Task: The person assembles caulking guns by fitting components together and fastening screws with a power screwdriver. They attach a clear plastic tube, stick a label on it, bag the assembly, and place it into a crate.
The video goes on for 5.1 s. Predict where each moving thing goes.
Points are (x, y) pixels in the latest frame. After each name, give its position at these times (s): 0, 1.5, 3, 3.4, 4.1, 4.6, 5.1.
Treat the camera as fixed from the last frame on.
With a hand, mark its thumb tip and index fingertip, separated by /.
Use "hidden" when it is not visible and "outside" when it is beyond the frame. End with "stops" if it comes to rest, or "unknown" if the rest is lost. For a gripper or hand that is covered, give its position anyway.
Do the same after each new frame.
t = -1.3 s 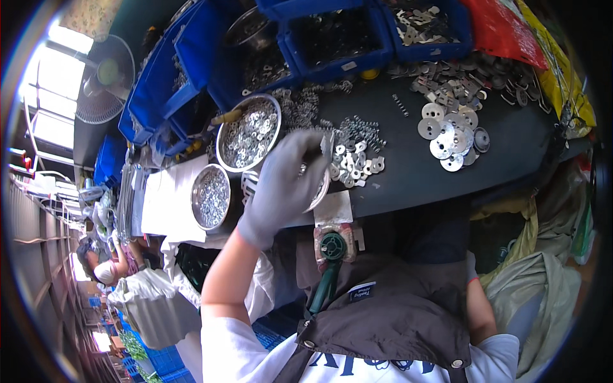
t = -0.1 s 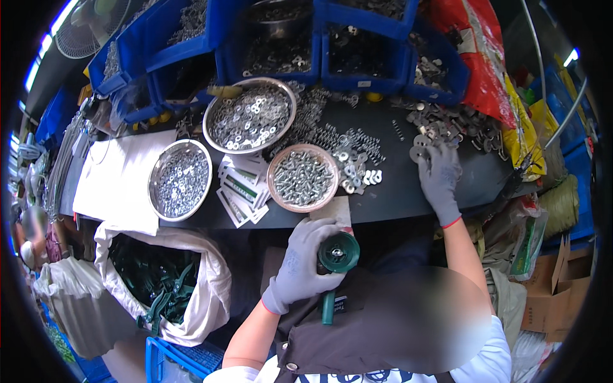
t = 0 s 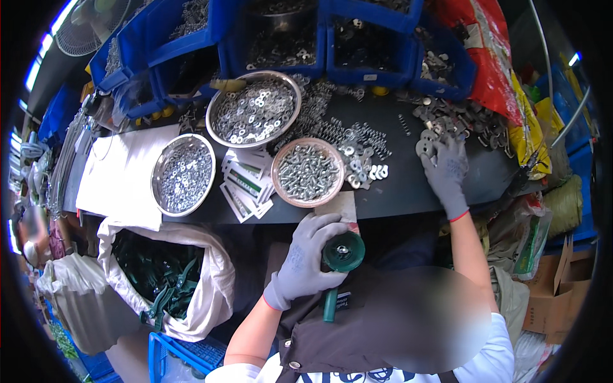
green caulking gun handle: (339, 266) (333, 270) (333, 270) (333, 270) (353, 256) (356, 258) (358, 256)
black power screwdriver: hidden (520, 181) (477, 282) (476, 262) (465, 235) (436, 232) (419, 241)
flat metal disc with holes: (425, 147) (344, 248) (344, 248) (344, 248) (345, 248) (349, 251) (353, 249)
small silver screw: hidden hidden (349, 265) (354, 270) (359, 242) (336, 233) (325, 238)
left hand: (347, 270)/(345, 226) (297, 154)/(290, 149) (329, 266)/(337, 251) (336, 277)/(339, 264) (349, 290)/(355, 257) stops
right hand: (426, 156)/(436, 145) (508, 184)/(523, 188) (501, 305)/(524, 202) (507, 269)/(510, 184) (487, 237)/(486, 175) (431, 251)/(443, 182) (406, 269)/(432, 191)

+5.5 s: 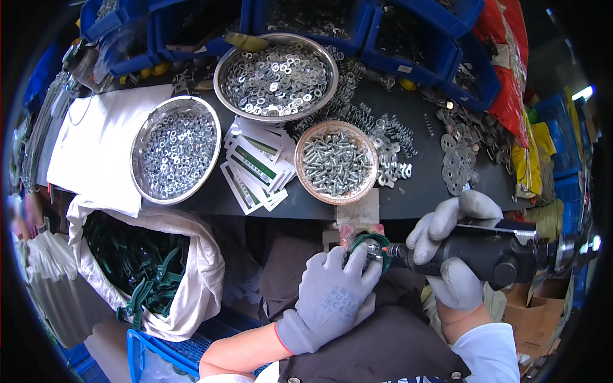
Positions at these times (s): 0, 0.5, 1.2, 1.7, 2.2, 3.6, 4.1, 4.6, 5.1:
green caulking gun handle: (374, 260) (370, 258) (375, 248) (375, 248) (375, 248) (367, 278) (368, 288) stops
black power screwdriver: (479, 255) (476, 239) (521, 254) (520, 291) (510, 298) (482, 279) (487, 290) (488, 281) (475, 256)
small silver screw: hidden hidden hidden (400, 275) (407, 297) (367, 282) (375, 294) (386, 297) (375, 264)
left hand: (366, 296)/(376, 264) (360, 295)/(368, 264) (337, 168)/(341, 152) (380, 275)/(393, 261) (372, 279)/(382, 265) (355, 286)/(360, 258) (353, 288)/(361, 276) (362, 292)/(374, 286) (341, 304)/(319, 257)
right hand: (451, 275)/(463, 185) (410, 245)/(425, 179) (514, 252)/(534, 196) (548, 297)/(560, 217) (539, 302)/(554, 223) (509, 286)/(511, 207) (519, 296)/(523, 218) (526, 284)/(523, 212) (495, 253)/(494, 202)

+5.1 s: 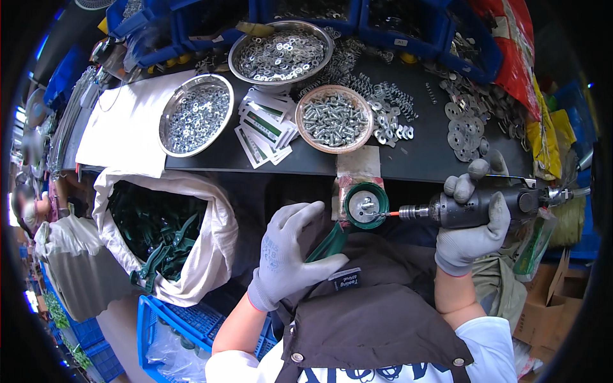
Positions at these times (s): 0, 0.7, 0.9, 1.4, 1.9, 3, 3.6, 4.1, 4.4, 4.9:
green caulking gun handle: (351, 222) (342, 224) (366, 208) (358, 223) (358, 223) (358, 223) (358, 223) (358, 223) (348, 224) (351, 220)
black power screwdriver: (479, 208) (471, 229) (492, 229) (513, 230) (513, 222) (528, 217) (529, 233) (476, 220) (452, 216) (444, 203)
small silver screw: (373, 214) (349, 217) hidden hidden hidden hidden hidden hidden hidden hidden
small silver screw: hidden hidden hidden hidden hidden (406, 179) (416, 198) (372, 214) (349, 211) hidden
left hand: (341, 261)/(319, 207) (343, 254)/(331, 208) (363, 232)/(361, 199) (216, 65)/(204, 51) (331, 143)/(330, 137) (336, 151)/(337, 130) (368, 198)/(370, 172) (289, 217)/(291, 190) (319, 255)/(328, 252) (337, 252)/(340, 262)
right hand: (500, 201)/(493, 149) (485, 250)/(495, 142) (509, 241)/(512, 141) (527, 232)/(528, 164) (528, 225)/(525, 167) (561, 228)/(559, 144) (559, 256)/(564, 162) (488, 219)/(494, 151) (431, 220)/(452, 134) (385, 206)/(403, 128)

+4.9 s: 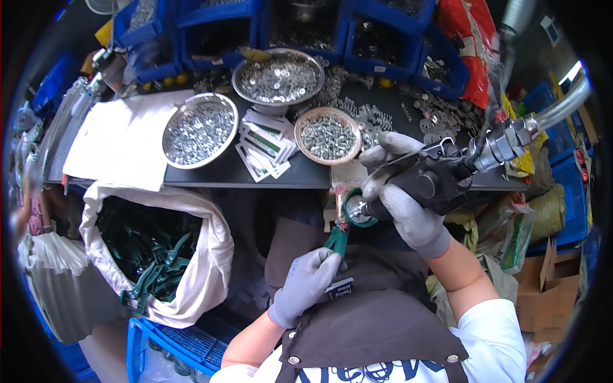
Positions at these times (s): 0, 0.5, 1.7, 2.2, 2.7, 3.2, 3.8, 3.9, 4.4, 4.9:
black power screwdriver: (431, 184) (468, 199) hidden hidden hidden hidden hidden hidden hidden hidden
left hand: (336, 256)/(339, 267) (277, 110)/(273, 103) (364, 214)/(358, 213) (194, 139)/(192, 136) (294, 178)/(296, 164) (353, 219)/(364, 204) (342, 233)/(353, 206) (317, 230)/(319, 199) (319, 200)/(316, 193) (331, 214)/(331, 210)
right hand: (385, 194)/(394, 132) (455, 197)/(462, 185) (463, 144)/(469, 135) (470, 157)/(475, 148) (369, 228)/(366, 197) (363, 226)/(360, 195) (413, 217)/(414, 216) (418, 209)/(414, 199) (385, 215)/(376, 194) (385, 212)/(373, 201)

